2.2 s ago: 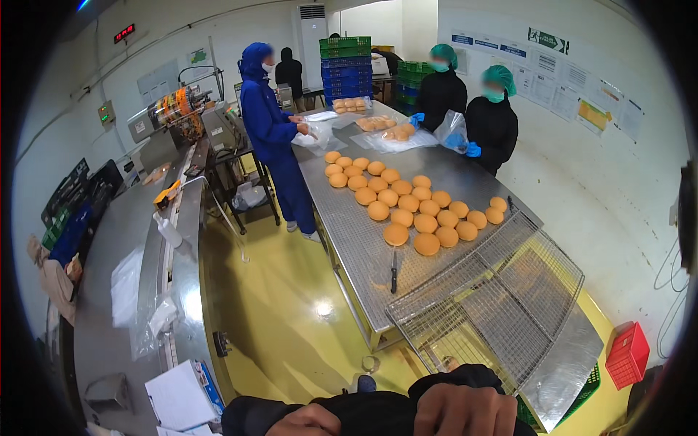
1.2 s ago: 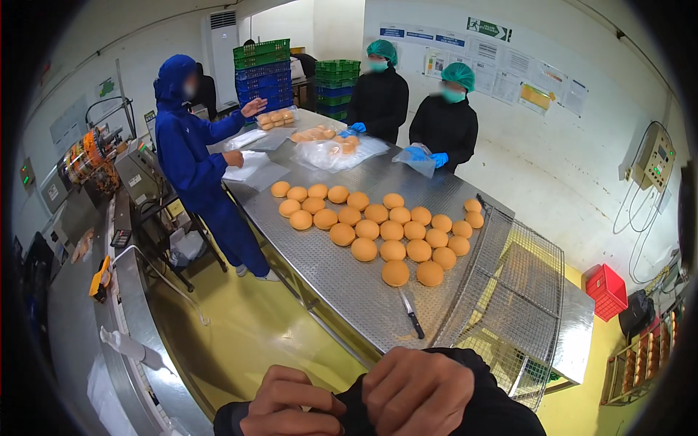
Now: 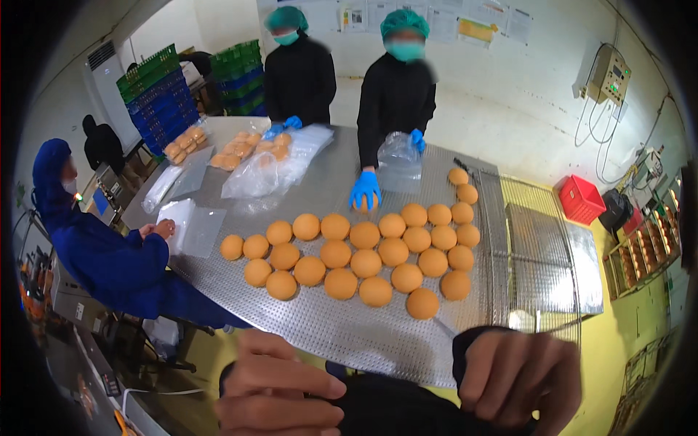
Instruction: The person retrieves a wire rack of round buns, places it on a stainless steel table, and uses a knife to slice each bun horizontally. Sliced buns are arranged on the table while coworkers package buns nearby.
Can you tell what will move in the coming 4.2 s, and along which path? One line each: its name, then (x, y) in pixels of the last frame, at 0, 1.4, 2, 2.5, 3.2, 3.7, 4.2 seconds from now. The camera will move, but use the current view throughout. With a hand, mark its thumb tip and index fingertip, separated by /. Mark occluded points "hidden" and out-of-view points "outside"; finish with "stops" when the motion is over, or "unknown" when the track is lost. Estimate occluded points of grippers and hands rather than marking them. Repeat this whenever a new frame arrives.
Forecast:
left hand: outside/(331, 435) outside outside (418, 349)/(426, 343) outside (575, 375)/(573, 371) (598, 351)/(600, 352)
right hand: outside outside outside (452, 392)/(452, 395) outside (546, 403)/(540, 402) (549, 435)/(549, 435)

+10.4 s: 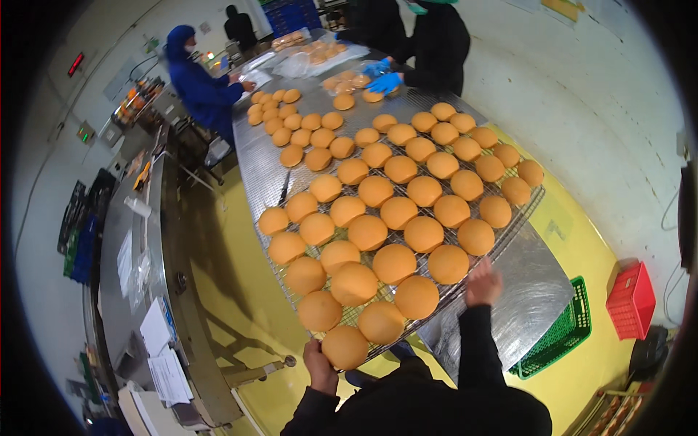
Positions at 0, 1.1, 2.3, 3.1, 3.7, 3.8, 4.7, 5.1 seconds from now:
wire rack loaded with round buns: (398, 218) (367, 235) (387, 232) (236, 281) stops
left hand: (314, 338)/(321, 341) (270, 260)/(283, 263) (325, 271)/(321, 269) (260, 314)/(262, 315) (235, 332)/(243, 335) (237, 333)/(245, 336) (238, 328)/(246, 331) (224, 299)/(232, 303)
right hand: (504, 275)/(495, 264) (414, 345)/(410, 338) (427, 364)/(422, 365) (226, 231)/(233, 229) (214, 277)/(220, 283) (220, 280)/(225, 285) (225, 269)/(232, 272) (234, 249)/(243, 253)

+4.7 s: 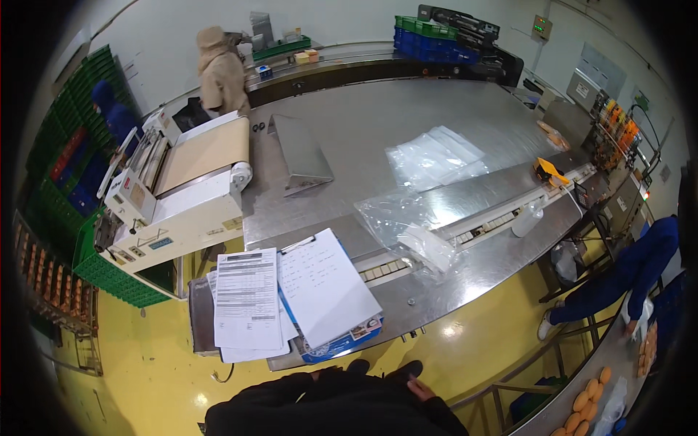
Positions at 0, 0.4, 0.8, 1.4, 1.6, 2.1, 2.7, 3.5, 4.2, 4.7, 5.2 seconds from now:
clear plastic bag with white sheets inside: (409, 238) (409, 238) (409, 238) (409, 238) (409, 238) (409, 238) (419, 228) (431, 250) stops
left hand: (334, 374)/(332, 374) (375, 359)/(371, 359) (467, 349)/(461, 349) (498, 277)/(494, 276) (485, 262)/(482, 262) (488, 244)/(485, 238) (457, 270)/(449, 255) (420, 210)/(406, 188) (397, 185)/(394, 167) (440, 237)/(435, 220) (440, 236)/(435, 214)
right hand: (411, 384)/(409, 377) (437, 387)/(431, 385) (452, 381)/(443, 379) (487, 336)/(490, 338) (507, 309)/(507, 311) (561, 232)/(554, 235) (514, 215)/(510, 218) (443, 241)/(441, 226) (449, 237)/(446, 226) (446, 238)/(445, 221) (444, 238)/(447, 218)

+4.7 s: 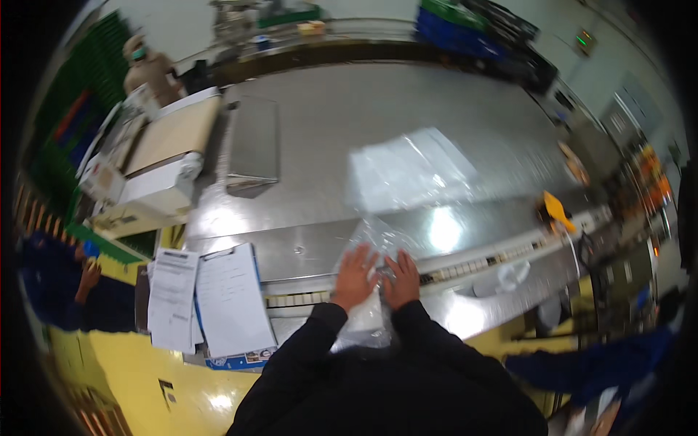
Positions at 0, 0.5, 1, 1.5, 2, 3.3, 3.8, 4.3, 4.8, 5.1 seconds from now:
box of disposable gloves: (262, 43) (262, 43) (262, 43) (262, 43) (262, 43) (326, 121) (317, 126) (312, 159) (325, 160) (325, 160)
blue disposable glove: hidden hidden hidden hidden hidden hidden (313, 121) (306, 156) (316, 176) (312, 207)
left hand: (378, 275)/(377, 252) (377, 274)/(375, 248) (374, 267)/(370, 242) (341, 242)/(332, 218) (340, 240)/(328, 221) (320, 141)/(307, 129) (320, 135)/(311, 127) (307, 141)/(304, 141) (315, 152)/(308, 140) (320, 188)/(314, 168)
right hand: (385, 276)/(389, 257) (382, 276)/(393, 252) (385, 275)/(393, 253) (384, 277)/(393, 254) (389, 272)/(396, 255) (421, 236)/(423, 239) (421, 237)/(423, 242) (421, 235)/(423, 240) (417, 235)/(418, 239) (425, 256)/(426, 257)

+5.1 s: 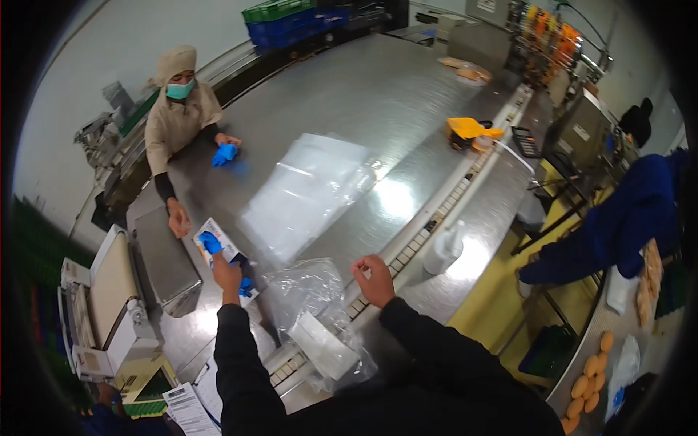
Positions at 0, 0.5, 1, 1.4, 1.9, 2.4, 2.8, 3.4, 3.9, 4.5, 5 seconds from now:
blue disposable glove: (244, 283) (237, 255) (493, 413) outside outside outside outside (550, 435) (575, 407) (562, 415) (568, 411)
left hand: (239, 263)/(223, 250) (256, 246)/(246, 236) (497, 397)/(510, 392) (537, 426)/(534, 422) outside (555, 427)/(563, 427) (567, 420)/(559, 428) (548, 424)/(552, 424) (559, 423)/(566, 429) (554, 412)/(550, 414) (552, 413)/(551, 416)
right hand: (358, 272)/(361, 271) (447, 378)/(446, 378) (487, 409)/(490, 401) outside outside outside/(547, 435) outside (545, 432)/(544, 431) (556, 418)/(556, 417) (553, 414)/(551, 416) (564, 417)/(562, 418)

